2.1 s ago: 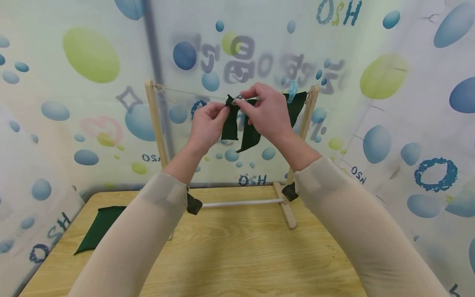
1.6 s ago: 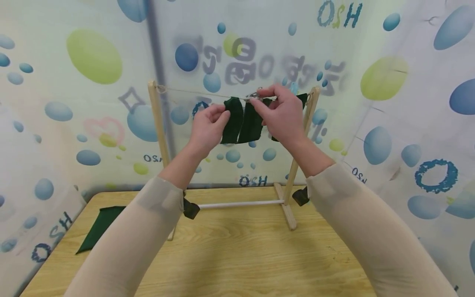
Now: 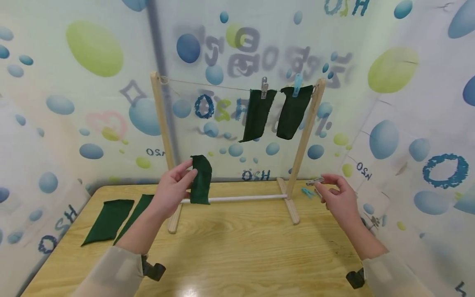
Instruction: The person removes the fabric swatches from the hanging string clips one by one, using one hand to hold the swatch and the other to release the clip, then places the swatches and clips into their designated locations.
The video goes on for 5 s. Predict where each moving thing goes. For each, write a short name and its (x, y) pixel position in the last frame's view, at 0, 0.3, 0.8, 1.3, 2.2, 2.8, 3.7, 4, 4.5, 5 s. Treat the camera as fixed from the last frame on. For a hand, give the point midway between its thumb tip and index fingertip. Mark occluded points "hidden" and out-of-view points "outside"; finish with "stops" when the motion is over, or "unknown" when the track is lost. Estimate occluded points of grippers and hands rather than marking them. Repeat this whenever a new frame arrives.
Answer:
small dark green fabric swatch: (200, 180) (198, 188) (198, 203) (196, 215) (196, 225) stops
grey clothespin: (315, 181) (317, 188) (318, 199) (317, 206) (308, 204) stops
left hand: (191, 164) (188, 173) (190, 190) (188, 204) (189, 212) (192, 213) (188, 219) (189, 221) (193, 223) (193, 221)
right hand: (315, 179) (317, 185) (320, 199) (318, 207) (309, 207) stops

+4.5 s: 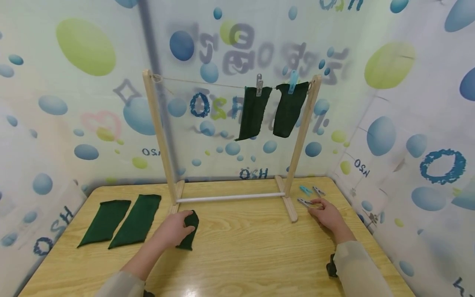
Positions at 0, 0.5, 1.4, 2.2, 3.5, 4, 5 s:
left hand: (190, 222) (191, 221) (185, 230) (185, 231) (196, 212) (204, 198) (234, 130)
right hand: (306, 206) (306, 206) (307, 206) (308, 204) (311, 191) (297, 170) (267, 103)

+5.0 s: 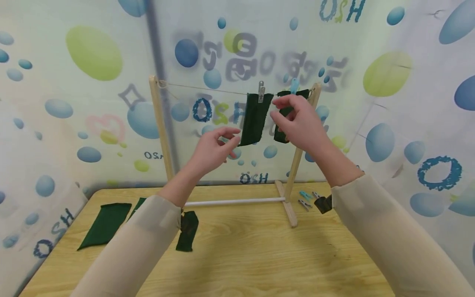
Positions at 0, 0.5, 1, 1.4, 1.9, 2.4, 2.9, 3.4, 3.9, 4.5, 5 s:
long dark green fabric swatch: (255, 119) (255, 119) (254, 120) (255, 122) (254, 124) (258, 126) (251, 140) (234, 170) (223, 198) (216, 218) (218, 225)
grey clothespin: (261, 92) (261, 92) (262, 91) (262, 91) (265, 95) (271, 94) (284, 107) (304, 147) (320, 184) (330, 212) (324, 211)
left hand: (237, 135) (244, 109) (247, 105) (245, 108) (247, 108) (247, 105) (238, 118) (223, 145) (214, 176) (208, 198) (210, 205)
right hand: (269, 108) (258, 84) (255, 83) (254, 88) (260, 94) (270, 89) (287, 106) (306, 145) (322, 183) (329, 208) (326, 213)

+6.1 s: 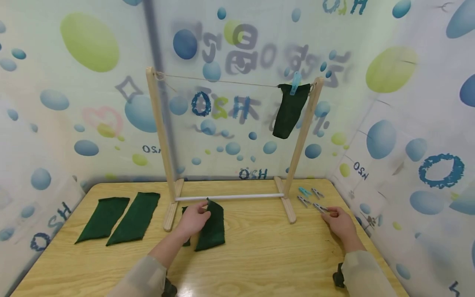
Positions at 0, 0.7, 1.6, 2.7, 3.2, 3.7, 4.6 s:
left hand: (205, 207) (214, 237) (210, 236) (213, 241) (213, 246) (205, 251) (205, 252)

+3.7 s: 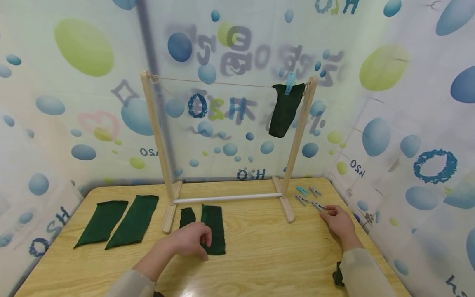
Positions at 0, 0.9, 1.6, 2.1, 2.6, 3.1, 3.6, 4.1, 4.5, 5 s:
left hand: (203, 252) (205, 253) (205, 245) (210, 242) (212, 214) (215, 212) (213, 213) (214, 210) (214, 220) (213, 234)

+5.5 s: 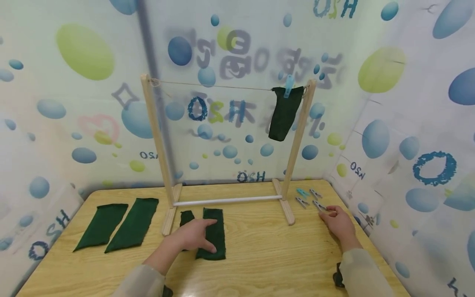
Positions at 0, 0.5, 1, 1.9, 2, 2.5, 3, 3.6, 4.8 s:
tapered dark green fabric swatch: (285, 113) (285, 113) (285, 113) (285, 113) (286, 115) (285, 114) (284, 114) (282, 115) (266, 193)
light blue clothespin: (288, 87) (288, 87) (288, 87) (288, 87) (290, 87) (290, 89) (291, 89) (298, 84) (322, 180)
left hand: (213, 236) (226, 206) (249, 164) (275, 98) (276, 97) (277, 97) (275, 97) (270, 98) (252, 170)
right hand: (321, 210) (326, 193) (315, 137) (287, 81) (285, 81) (285, 84) (285, 82) (297, 77) (321, 179)

